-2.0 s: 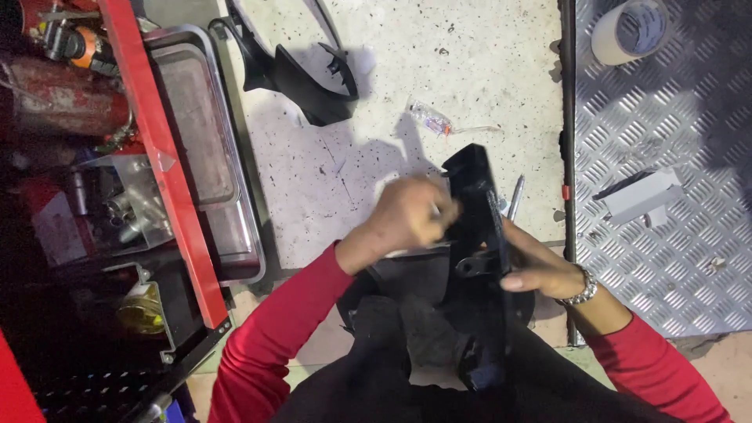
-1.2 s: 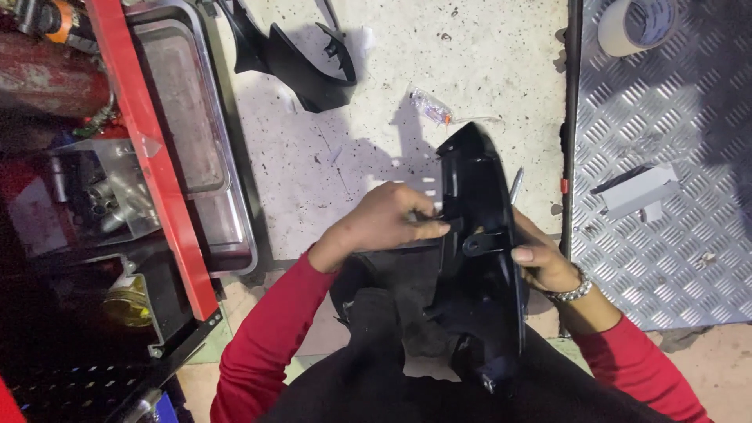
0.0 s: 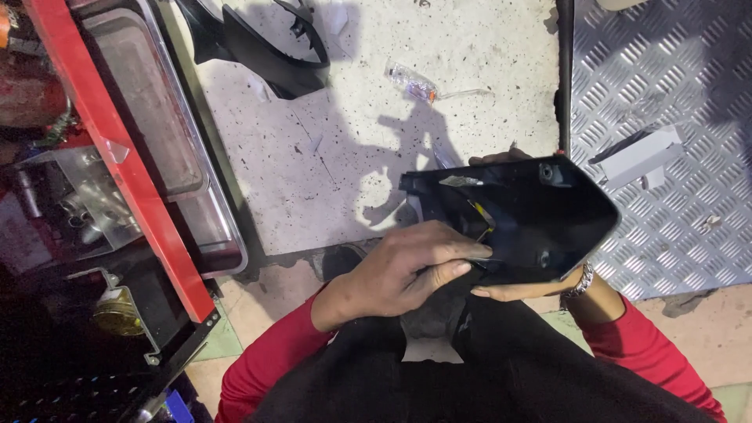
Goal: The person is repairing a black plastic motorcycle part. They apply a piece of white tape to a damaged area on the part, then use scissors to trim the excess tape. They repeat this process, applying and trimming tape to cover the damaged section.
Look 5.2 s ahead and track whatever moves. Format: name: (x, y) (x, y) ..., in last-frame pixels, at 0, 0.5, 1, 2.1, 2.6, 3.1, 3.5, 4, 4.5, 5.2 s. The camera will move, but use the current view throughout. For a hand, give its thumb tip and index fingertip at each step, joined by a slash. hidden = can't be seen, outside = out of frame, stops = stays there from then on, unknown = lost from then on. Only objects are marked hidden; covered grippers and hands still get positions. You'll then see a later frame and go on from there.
black plastic motorcycle cover: (519, 220) (515, 218) (512, 218) (516, 223) (417, 208) (396, 183) (387, 160) stops
white tape roll: (620, 4) (620, 4) (620, 4) (620, 4) outside outside outside (562, 115) (551, 167) (567, 167)
small printed label: hidden (473, 263) (471, 265) (360, 207) (332, 181) stops
left hand: (470, 263)/(492, 249) (472, 274)/(476, 257) (469, 282)/(469, 248) (380, 210)/(374, 196) (385, 213)/(381, 213) (365, 194)/(355, 194) (354, 200)/(329, 171) (480, 184)/(479, 161) (466, 202)/(474, 193) (463, 207)/(470, 204)
right hand: (512, 246)/(515, 176) (587, 256)/(569, 219) (593, 304)/(582, 254) (536, 248)/(533, 206) (446, 230)/(434, 197) (480, 184)/(490, 179) (600, 31)/outside (481, 201)/(490, 178) (478, 216)/(470, 210) (487, 231)/(476, 228)

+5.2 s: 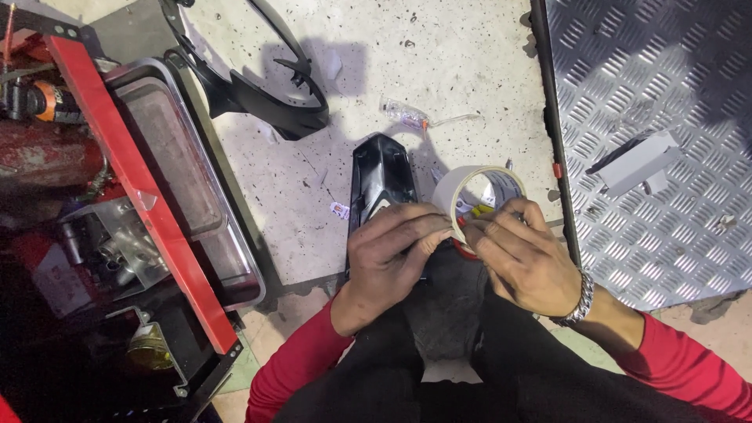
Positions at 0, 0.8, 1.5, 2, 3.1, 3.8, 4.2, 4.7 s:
white tape roll: (479, 200) (476, 219) (482, 215) (473, 238) (467, 241) (470, 215) (474, 220) (474, 240)
narrow white tape scrap: hidden hidden hidden hidden hidden (429, 231) (436, 252) hidden
left hand: (448, 228)/(453, 225) (446, 236)/(440, 233) (432, 218)/(434, 220) (424, 215)/(423, 214) (436, 248)/(430, 239) (450, 228)/(443, 215) (465, 241)/(455, 235) (460, 249)/(457, 252)
right hand: (477, 248)/(469, 246) (468, 260)/(464, 258) (459, 240)/(461, 218) (470, 249)/(462, 211) (494, 261)/(495, 245) (463, 245)/(464, 235) (461, 239)/(470, 240) (477, 230)/(478, 235)

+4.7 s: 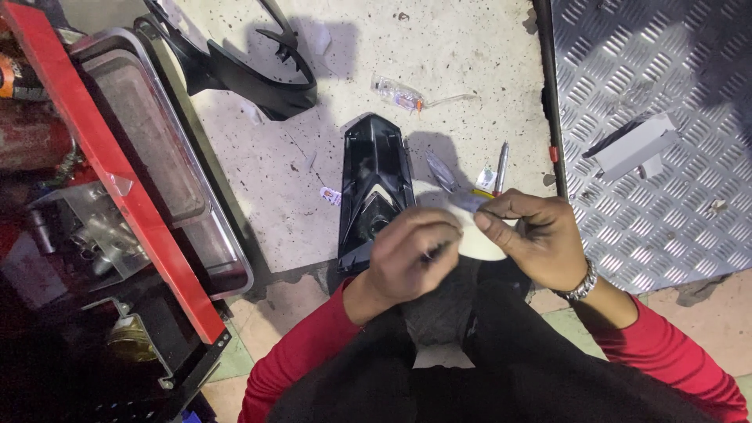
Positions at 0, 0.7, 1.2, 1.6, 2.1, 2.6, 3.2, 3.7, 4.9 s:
white tape roll: (482, 227) (487, 222) (511, 193) (492, 201) (485, 199) (464, 245) (484, 215) (488, 211) (475, 195)
narrow white tape scrap: hidden hidden (441, 273) (429, 202) (415, 217) hidden hidden hidden hidden
left hand: (460, 234)/(457, 238) (455, 243)/(462, 244) (443, 268)/(452, 264) (449, 224)/(440, 187) (425, 215)/(429, 206) (447, 254)/(445, 251) (329, 160)/(323, 166) (382, 103)/(388, 91) (453, 217)/(453, 207)
right hand: (478, 215)/(478, 220) (487, 223)/(481, 207) (525, 186)/(517, 179) (498, 220)/(500, 201) (486, 221)/(494, 208) (472, 232)/(456, 217) (497, 209)/(489, 187) (499, 222)/(500, 209) (465, 236)/(463, 219)

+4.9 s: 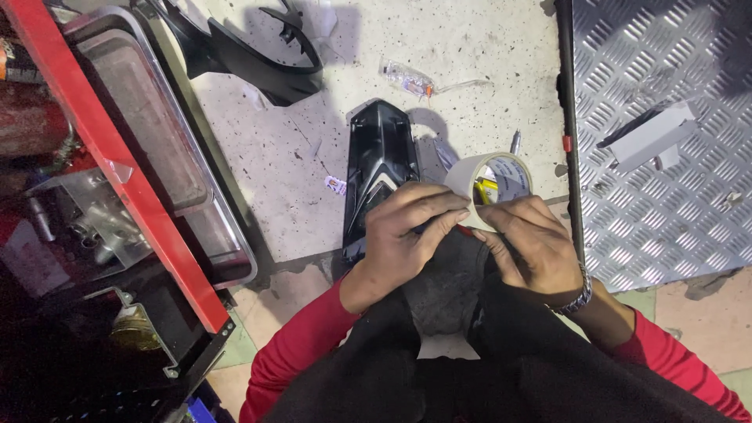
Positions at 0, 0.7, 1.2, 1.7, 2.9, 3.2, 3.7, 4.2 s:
white tape roll: (489, 188) (491, 195) (485, 200) (473, 216) (398, 147) (389, 112) (429, 78) (477, 74)
red and yellow scissors: (477, 188) (477, 188) (477, 188) (477, 188) (469, 192) (482, 191) (465, 223) (509, 162)
left hand: (465, 211)/(466, 200) (456, 217)/(463, 206) (455, 231)/(454, 232) (440, 204)/(446, 202) (420, 179)/(439, 174) (406, 106)/(421, 95) (500, 52)/(513, 30) (565, 66)/(572, 15)
right hand: (477, 230)/(475, 213) (482, 240)/(475, 227) (485, 243)/(471, 226) (468, 254)/(468, 228) (474, 220)/(482, 184) (480, 233)/(505, 180) (489, 220)/(422, 218) (530, 163)/(473, 137)

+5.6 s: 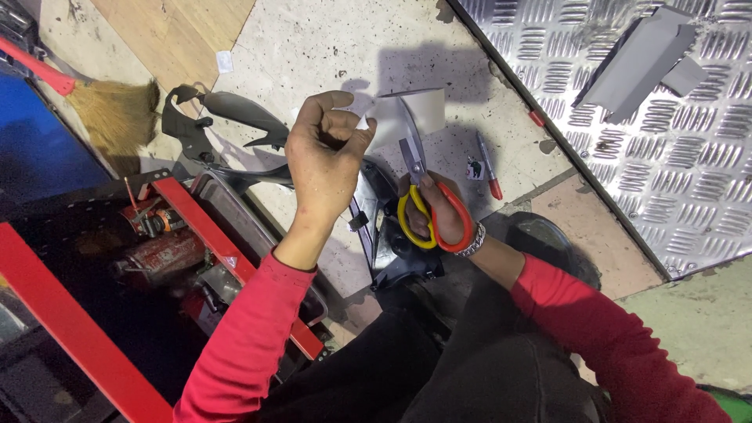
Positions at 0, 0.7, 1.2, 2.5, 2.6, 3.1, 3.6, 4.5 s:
black plastic motorcycle cover: (383, 235) (383, 235) (346, 215) (367, 182) (372, 186) (385, 190) (367, 206) (375, 223)
white tape roll: (414, 114) (360, 37) (360, 37) hidden hidden hidden hidden hidden
red and yellow scissors: (425, 188) (436, 173) (418, 178) (419, 211) stops
wide white tape piece: (367, 110) (283, 188) hidden (311, 243) (314, 238) (309, 244) (288, 238) (337, 222)
left hand: (368, 125)/(352, 99) (283, 203)/(263, 178) (334, 215)/(293, 198) (313, 241)/(292, 234) (321, 238)/(296, 232) (319, 238)/(294, 232) (294, 238)/(285, 243) (348, 220)/(337, 241)
right hand: (423, 175)/(398, 189) (427, 195)/(442, 153) (398, 192)/(401, 161) (379, 287)/(355, 226) (382, 282)/(360, 216) (378, 273)/(366, 228) (354, 282)/(341, 236) (356, 265)/(333, 198)

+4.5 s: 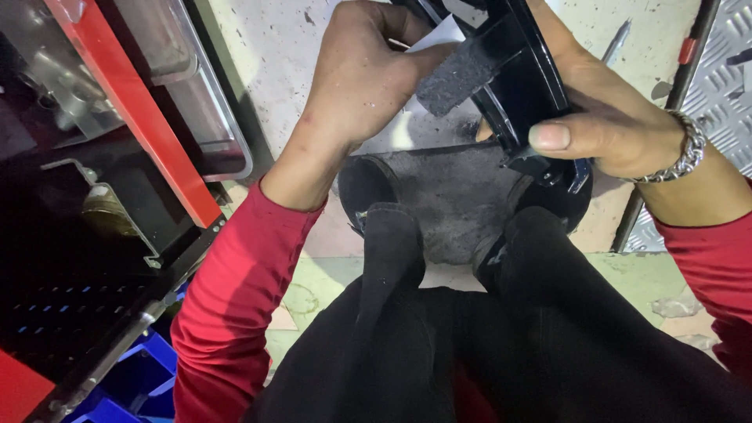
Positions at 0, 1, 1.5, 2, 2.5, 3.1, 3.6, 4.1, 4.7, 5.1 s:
black plastic motorcycle cover: (511, 76) (513, 90) (509, 89) (507, 90) (506, 89) (504, 89) (505, 89) (518, 90) (529, 86) (538, 87)
wide white tape piece: (438, 35) (433, 39) (431, 40) (431, 40) (428, 40) (426, 41) (426, 43) (422, 52) (405, 51) (408, 51)
left hand: (456, 45)/(420, 74) (448, 51)/(380, 61) (441, 51)/(380, 62) (441, 52)/(375, 57) (438, 48)/(376, 60) (436, 51)/(377, 63) (434, 51)/(377, 59) (450, 58)/(409, 41) (444, 40)/(418, 10) (452, 40)/(416, 18)
right hand: (531, 140)/outside (528, 147)/(481, 10) (519, 149)/(474, 16) (515, 149)/(470, 18) (514, 145)/(468, 13) (512, 147)/(465, 27) (513, 145)/(461, 29) (522, 151)/(471, 23) (530, 154)/(485, 6) (547, 152)/(498, 30)

